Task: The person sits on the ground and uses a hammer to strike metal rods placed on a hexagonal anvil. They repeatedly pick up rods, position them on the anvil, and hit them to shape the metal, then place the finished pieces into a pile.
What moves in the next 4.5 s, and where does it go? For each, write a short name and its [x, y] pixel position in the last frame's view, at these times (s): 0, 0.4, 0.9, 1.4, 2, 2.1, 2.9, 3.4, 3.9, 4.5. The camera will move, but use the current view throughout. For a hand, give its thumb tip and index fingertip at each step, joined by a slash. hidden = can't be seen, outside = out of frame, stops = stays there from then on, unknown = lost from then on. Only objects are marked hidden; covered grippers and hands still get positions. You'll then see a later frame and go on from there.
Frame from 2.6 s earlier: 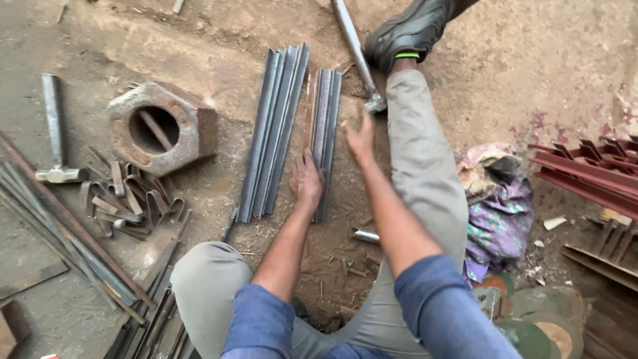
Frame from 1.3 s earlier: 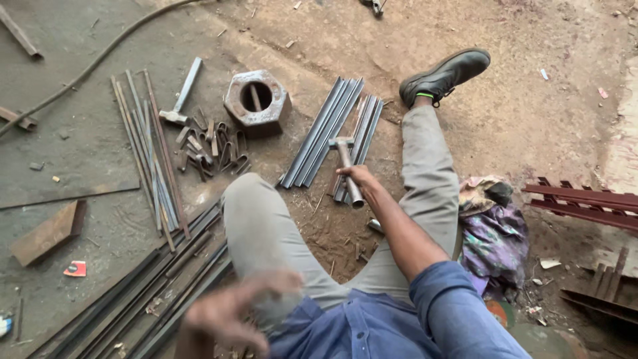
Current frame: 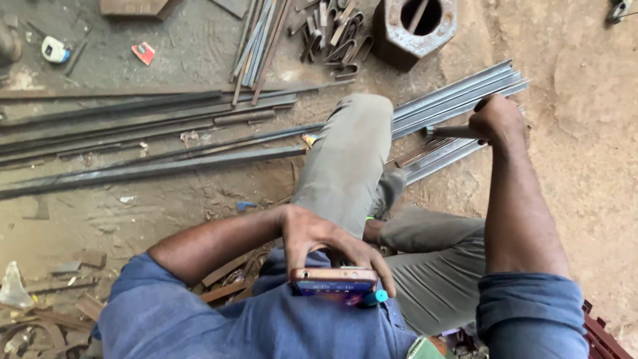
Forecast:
hammer with steel pipe handle: [457, 132] [468, 141] [467, 135] [461, 126] [481, 123] [486, 121] [480, 139] [458, 138] [475, 148] [481, 140]
left hand: [287, 287]/[362, 290] [305, 310]/[381, 305] [290, 144]/[289, 138] [301, 154]/[301, 154] [313, 43]/[306, 40] outside [289, 86]/[303, 92] [300, 130]/[308, 136] [285, 126]/[286, 131] [414, 113]/[409, 118]
right hand: [480, 122]/[479, 118] [487, 134]/[487, 121] [472, 128]/[480, 117] [462, 121]/[471, 119] [476, 128]/[487, 127] [477, 129]/[492, 125] [470, 143]/[480, 152] [449, 137]/[460, 146] [468, 157]/[474, 157] [479, 143]/[484, 145]

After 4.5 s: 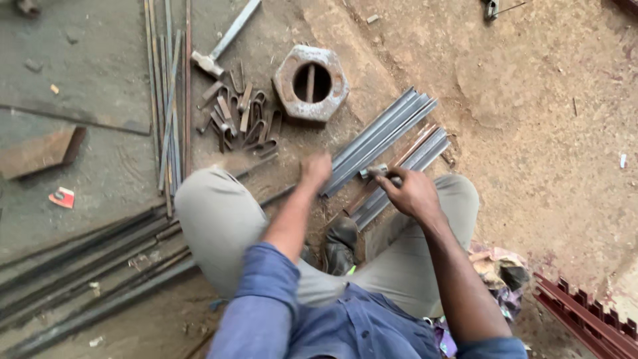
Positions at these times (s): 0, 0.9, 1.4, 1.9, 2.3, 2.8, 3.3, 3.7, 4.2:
hammer with steel pipe handle: [381, 175] [370, 182] [375, 197] [364, 198] [362, 199] [369, 192] [552, 155] [331, 129] [509, 76]
short angle iron bar: hidden [324, 104] [320, 131] [324, 108] [319, 106] [319, 113] [314, 84] [315, 83] [319, 84]
left hand: [328, 157]/[327, 162] [320, 168]/[323, 178] [316, 163]/[341, 159] [324, 135]/[354, 119] [313, 127]/[360, 148] [323, 130]/[331, 136] [307, 133]/[305, 146] [308, 131]/[300, 138] [303, 135]/[292, 135]
right hand: [378, 180]/[386, 177] [365, 188]/[371, 174] [375, 210]/[386, 192] [355, 200]/[350, 204] [354, 202]/[355, 206] [357, 216]/[373, 193] [447, 163]/[454, 117] [331, 168]/[341, 171] [423, 154]/[404, 140]

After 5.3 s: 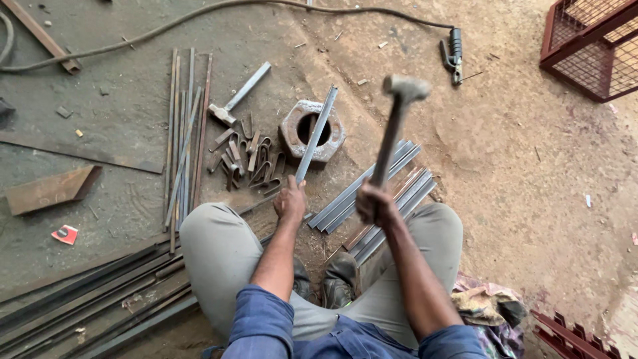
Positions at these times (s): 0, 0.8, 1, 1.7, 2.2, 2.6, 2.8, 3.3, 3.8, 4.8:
hammer with steel pipe handle: [389, 140] [332, 156] [347, 163] [350, 168] [352, 186] [353, 175] [358, 152] [368, 144] [363, 131] [371, 148]
short angle iron bar: [316, 137] [322, 138] [321, 141] [321, 162] [324, 146] [326, 150] [310, 162] [314, 143] [307, 148] [309, 145]
left hand: [303, 182]/[292, 182] [312, 181]/[299, 179] [318, 182]/[300, 182] [318, 181]/[339, 182] [322, 160]/[349, 159] [318, 159]/[346, 165] [307, 179]/[322, 194] [308, 184]/[309, 199] [306, 192]/[296, 190] [305, 190]/[302, 199]
right hand: [363, 188]/[364, 193] [349, 186]/[357, 182] [358, 194]/[364, 190] [349, 204]/[360, 195] [346, 208]/[359, 198] [346, 204]/[351, 203] [355, 190]/[359, 197] [350, 170]/[349, 168] [363, 168]/[361, 180] [377, 178]/[355, 192]

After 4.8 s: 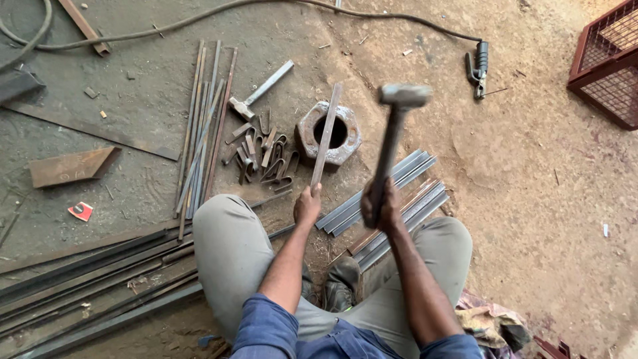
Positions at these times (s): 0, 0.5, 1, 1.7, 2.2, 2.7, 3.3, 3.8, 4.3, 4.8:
hammer with steel pipe handle: [390, 148] [357, 145] [364, 162] [367, 169] [453, 120] [382, 126] [355, 123] [351, 117] [362, 109] [346, 111]
short angle iron bar: [326, 140] [320, 134] [334, 165] [343, 133] [324, 141] [323, 149] [323, 186] [322, 176] [324, 183] [320, 170]
left hand: [318, 184]/[314, 193] [316, 183]/[312, 190] [328, 182]/[343, 191] [337, 142]/[355, 135] [321, 192]/[311, 198] [328, 201]/[317, 208] [324, 209]/[323, 227] [313, 201]/[321, 223] stops
right hand: [393, 178]/[368, 190] [358, 173]/[364, 183] [363, 187]/[364, 201] [368, 188]/[367, 201] [402, 165]/[395, 149] [376, 162]/[375, 170] [360, 147]/[363, 155] [357, 150]/[364, 142] [364, 137]/[366, 132] [353, 148]/[359, 140]

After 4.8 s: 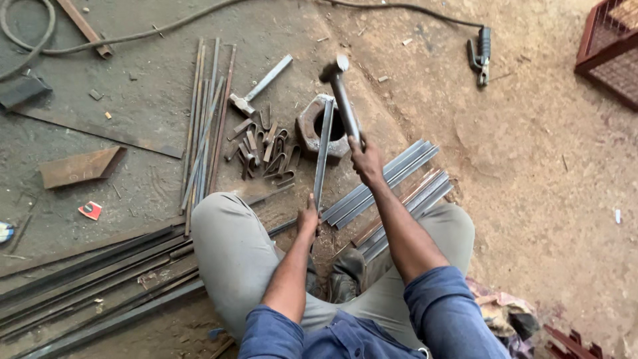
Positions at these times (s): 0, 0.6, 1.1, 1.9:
hammer with steel pipe handle: [344, 104] [357, 139] [354, 163] [378, 188]
short angle iron bar: [322, 165] [314, 149] [205, 74] hidden
left hand: [312, 194]/[321, 217] [319, 186]/[319, 208] [222, 126]/[210, 126] [281, 124]/[266, 111]
right hand: [352, 141]/[359, 132] [362, 168]/[362, 167] [359, 191]/[361, 194] [350, 207]/[359, 207]

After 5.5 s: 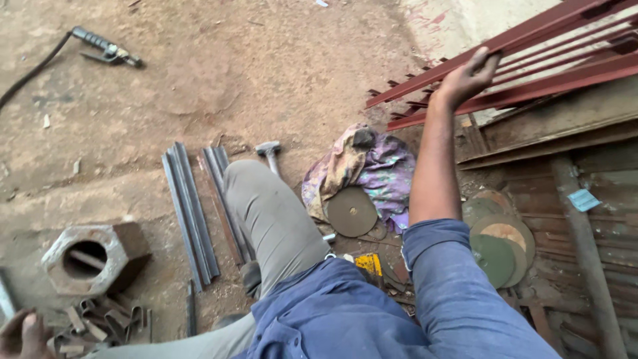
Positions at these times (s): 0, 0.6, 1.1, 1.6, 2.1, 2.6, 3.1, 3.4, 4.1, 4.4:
hammer with steel pipe handle: [271, 160] [271, 160] [271, 160] [236, 132] [182, 90] [145, 240] [163, 242] [163, 245] [122, 246] [47, 246]
short angle iron bar: hidden [183, 202] [183, 202] [184, 204] [106, 254] [27, 269] outside outside [84, 228] [84, 228]
red painted metal grille: [518, 45] [407, 76] stops
right hand: [484, 52]/[491, 45] [212, 106]/[206, 112] [291, 170]/[295, 173] [294, 179]/[296, 186] [236, 152]/[234, 109] [188, 263]/[190, 247] [206, 258]/[202, 235] [205, 260]/[203, 240] [176, 270]/[187, 259] [146, 282]/[154, 270]

